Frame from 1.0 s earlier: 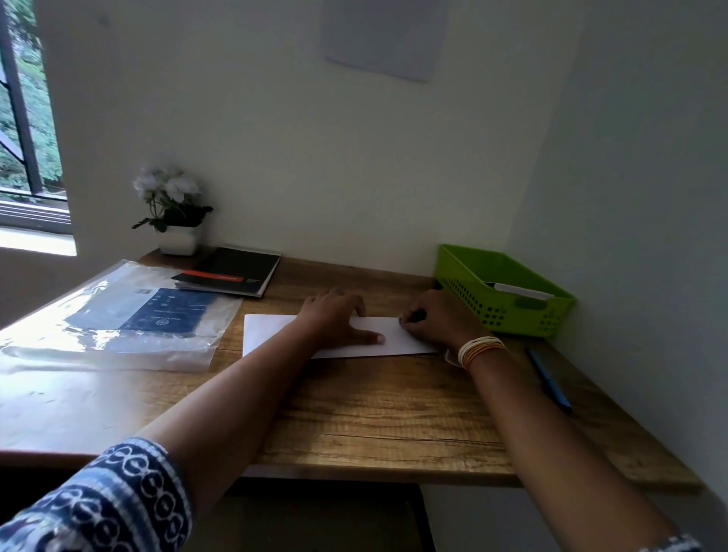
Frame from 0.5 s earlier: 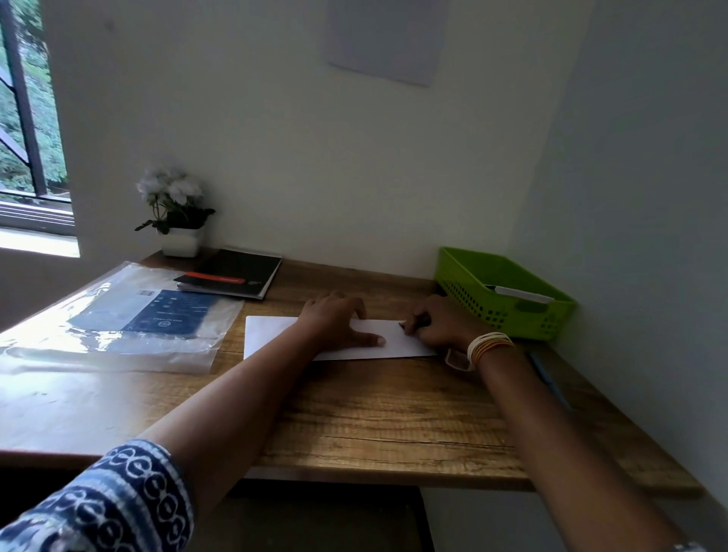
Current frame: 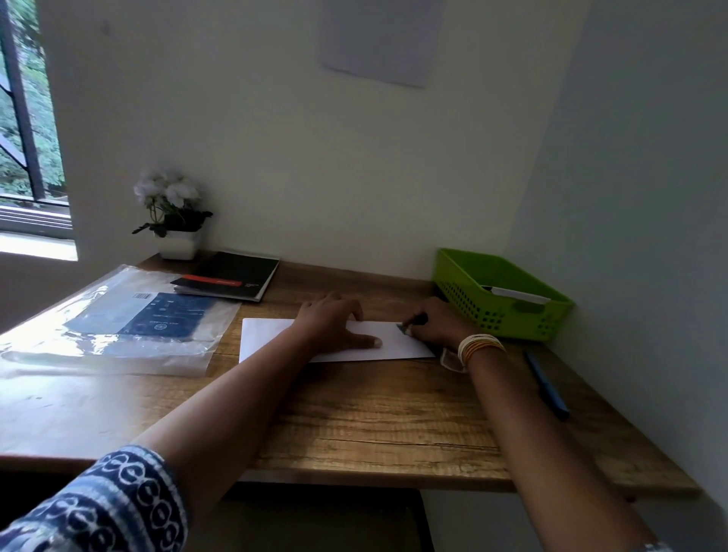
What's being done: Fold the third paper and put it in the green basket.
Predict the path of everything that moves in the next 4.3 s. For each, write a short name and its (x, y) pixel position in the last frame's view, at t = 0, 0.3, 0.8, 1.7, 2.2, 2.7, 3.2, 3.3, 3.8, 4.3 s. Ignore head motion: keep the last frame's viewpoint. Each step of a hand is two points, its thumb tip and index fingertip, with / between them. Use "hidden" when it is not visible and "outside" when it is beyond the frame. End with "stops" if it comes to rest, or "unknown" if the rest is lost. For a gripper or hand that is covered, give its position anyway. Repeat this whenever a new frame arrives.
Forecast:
white folded paper envelope with stamp: (337, 340) (336, 341) (337, 340) (392, 291) (502, 272) (521, 282) (520, 290) stops
small roll of stamp stickers: (452, 361) (452, 361) (452, 361) (452, 361) (452, 361) (452, 361) (452, 361) (452, 361) (424, 334) (381, 297)
blue pen: (546, 385) (546, 385) (546, 385) (546, 385) (546, 385) (546, 385) (546, 385) (546, 385) (479, 349) (418, 299)
left hand: (377, 342)/(361, 319) (377, 342)/(361, 319) (377, 340)/(354, 318) (378, 267)/(366, 273) (488, 262)/(476, 271) (495, 269)/(489, 278) (484, 324)/(477, 319) (482, 351)/(470, 336) (432, 347)/(424, 339) (385, 301)/(376, 286)
right hand: (411, 333)/(405, 326) (416, 322)/(394, 326) (427, 328)/(418, 331) (406, 289)/(404, 293) (511, 259)/(522, 261) (527, 268)/(535, 265) (560, 298)/(582, 300) (544, 323)/(567, 323) (466, 340)/(485, 360) (413, 291)/(427, 302)

